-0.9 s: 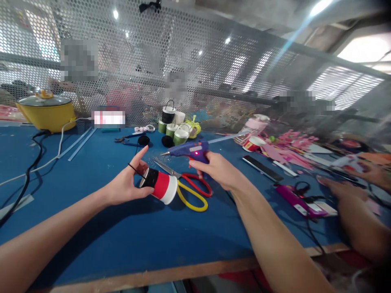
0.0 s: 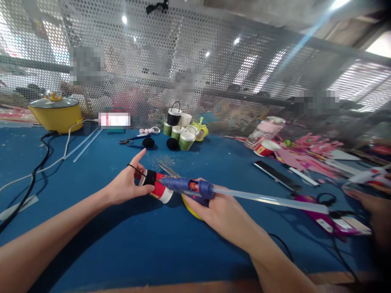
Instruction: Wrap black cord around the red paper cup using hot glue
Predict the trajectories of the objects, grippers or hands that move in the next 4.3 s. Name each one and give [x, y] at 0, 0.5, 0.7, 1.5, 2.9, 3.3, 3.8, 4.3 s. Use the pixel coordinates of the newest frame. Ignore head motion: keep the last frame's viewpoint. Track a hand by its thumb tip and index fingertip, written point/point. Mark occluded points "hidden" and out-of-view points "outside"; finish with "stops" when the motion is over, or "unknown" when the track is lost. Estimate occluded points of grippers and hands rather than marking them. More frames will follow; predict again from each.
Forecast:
red paper cup with black cord wrapping: [158, 186] [158, 187] [158, 188] [159, 189] [159, 189] [160, 189] [159, 191] [159, 196]
blue hot glue gun: [191, 189] [192, 191] [194, 187] [193, 180] [192, 182] [189, 179] [191, 157] [193, 168]
left hand: [152, 185]/[144, 149] [153, 186]/[145, 149] [152, 188]/[148, 149] [151, 193]/[154, 151] [151, 192]/[148, 147] stops
right hand: [187, 195]/[186, 200] [188, 197]/[183, 196] [191, 194]/[185, 194] [190, 188]/[195, 200] [188, 189]/[190, 198] [186, 187]/[192, 198] [189, 158]/[196, 170] [141, 177]/[146, 178]

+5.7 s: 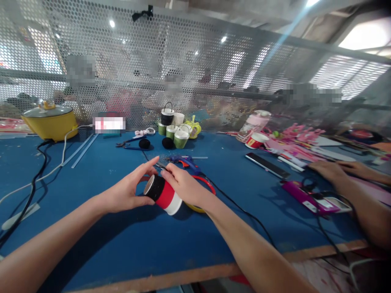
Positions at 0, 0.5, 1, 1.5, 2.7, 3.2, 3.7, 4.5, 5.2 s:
red paper cup with black cord wrapping: [163, 195] [161, 194] [161, 195] [159, 198] [171, 217] [170, 213] [166, 199] [156, 187] [155, 187]
blue hot glue gun: [186, 163] [186, 163] [186, 163] [186, 163] [186, 163] [185, 161] [185, 160] [186, 172] [184, 179]
ball of black cord: [144, 143] [144, 143] [144, 143] [144, 143] [132, 164] [138, 138] stops
left hand: [155, 200]/[160, 157] [157, 193]/[156, 162] [155, 200]/[157, 161] [155, 195]/[156, 165] [162, 223]/[173, 173] [163, 217]/[166, 165] [159, 202]/[153, 153] [150, 187]/[141, 147] [150, 186]/[141, 147]
right hand: [162, 170]/[168, 179] [159, 175]/[166, 181] [158, 174]/[165, 181] [157, 175]/[162, 182] [125, 169]/[127, 161] [158, 135]/[156, 144] [181, 160]/[182, 156] [182, 183]/[189, 191] [182, 187]/[186, 198]

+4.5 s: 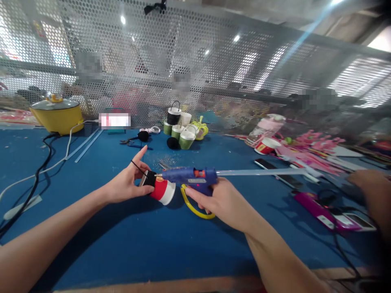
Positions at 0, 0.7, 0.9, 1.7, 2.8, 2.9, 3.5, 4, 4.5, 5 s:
blue hot glue gun: [194, 177] [191, 183] [192, 182] [192, 176] [192, 174] [190, 172] [187, 156] [188, 163] stops
left hand: [152, 188]/[145, 146] [152, 187]/[146, 146] [152, 187]/[147, 146] [152, 192]/[150, 147] [152, 194]/[152, 148] [152, 194]/[153, 148] [151, 190]/[149, 147] [153, 190]/[148, 146] [155, 196]/[153, 150] [154, 201]/[157, 152]
right hand: [187, 186]/[193, 196] [186, 191]/[190, 202] [187, 190]/[192, 202] [187, 186]/[198, 200] [185, 183]/[203, 200] [185, 183]/[202, 199] [187, 156]/[194, 168] [144, 174]/[144, 179] [159, 168]/[163, 173] [159, 171]/[166, 178]

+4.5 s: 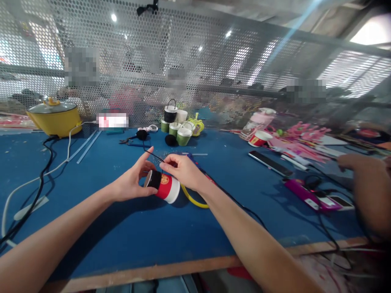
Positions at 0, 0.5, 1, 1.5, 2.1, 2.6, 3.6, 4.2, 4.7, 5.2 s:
red paper cup with black cord wrapping: [164, 186] [164, 189] [163, 188] [163, 189] [162, 190] [167, 196] [166, 186] [162, 184] stops
blue hot glue gun: [188, 157] [188, 157] [188, 157] [188, 157] [188, 157] [188, 157] [184, 153] [194, 169] [190, 171] [189, 174]
left hand: [157, 190]/[153, 148] [156, 195]/[157, 150] [159, 183]/[153, 156] [157, 189]/[155, 155] [158, 183]/[152, 154] [162, 195]/[163, 179] [160, 189]/[149, 146] [155, 185]/[148, 146] stops
right hand: [159, 165]/[163, 169] [160, 167]/[166, 174] [160, 168]/[166, 175] [161, 168]/[165, 173] [159, 170]/[162, 176] [151, 156]/[155, 159] [187, 161]/[187, 154] [187, 177]/[193, 185] [187, 180]/[183, 184] [186, 183]/[189, 191]

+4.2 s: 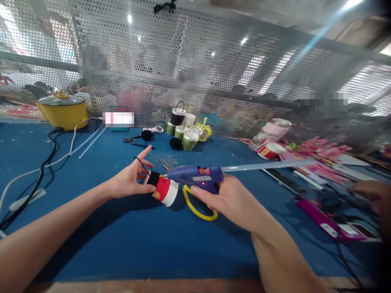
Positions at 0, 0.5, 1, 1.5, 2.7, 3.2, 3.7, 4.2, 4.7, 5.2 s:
blue hot glue gun: [199, 177] [195, 179] [193, 182] [195, 180] [198, 181] [197, 179] [195, 179] [197, 183] stops
left hand: [155, 188]/[151, 146] [155, 188]/[150, 146] [155, 187]/[149, 145] [155, 193]/[153, 146] [153, 199]/[159, 152] [152, 200]/[160, 154] [153, 200]/[160, 153] stops
right hand: [190, 184]/[196, 193] [190, 187]/[185, 191] [189, 191]/[191, 199] [190, 189]/[189, 194] [191, 191]/[192, 197] [191, 187]/[195, 196] [192, 189]/[194, 197] [192, 191]/[190, 198] [191, 193]/[189, 199] [192, 193]/[192, 201]

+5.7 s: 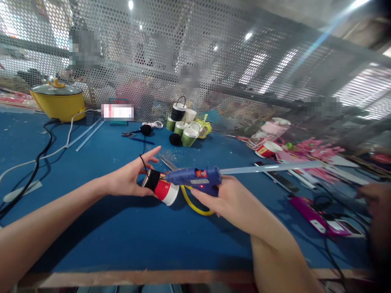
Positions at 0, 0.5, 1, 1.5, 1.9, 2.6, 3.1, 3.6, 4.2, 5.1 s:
blue hot glue gun: [198, 177] [191, 188] [195, 174] [196, 154] [184, 156] [193, 159] stops
left hand: [152, 193]/[158, 147] [153, 190]/[158, 145] [154, 193]/[158, 146] [155, 192]/[158, 144] [156, 192]/[157, 144] [156, 193]/[158, 147] [155, 196]/[166, 151] [161, 196]/[160, 154] [160, 193]/[163, 155] [160, 189]/[158, 162]
right hand: [191, 186]/[189, 191] [189, 195]/[184, 199] [191, 182]/[192, 188] [190, 162]/[196, 166] [186, 156]/[189, 164] [162, 165]/[169, 171] [164, 165]/[171, 173] [165, 169]/[172, 177] [165, 169]/[171, 177] [163, 157]/[166, 163]

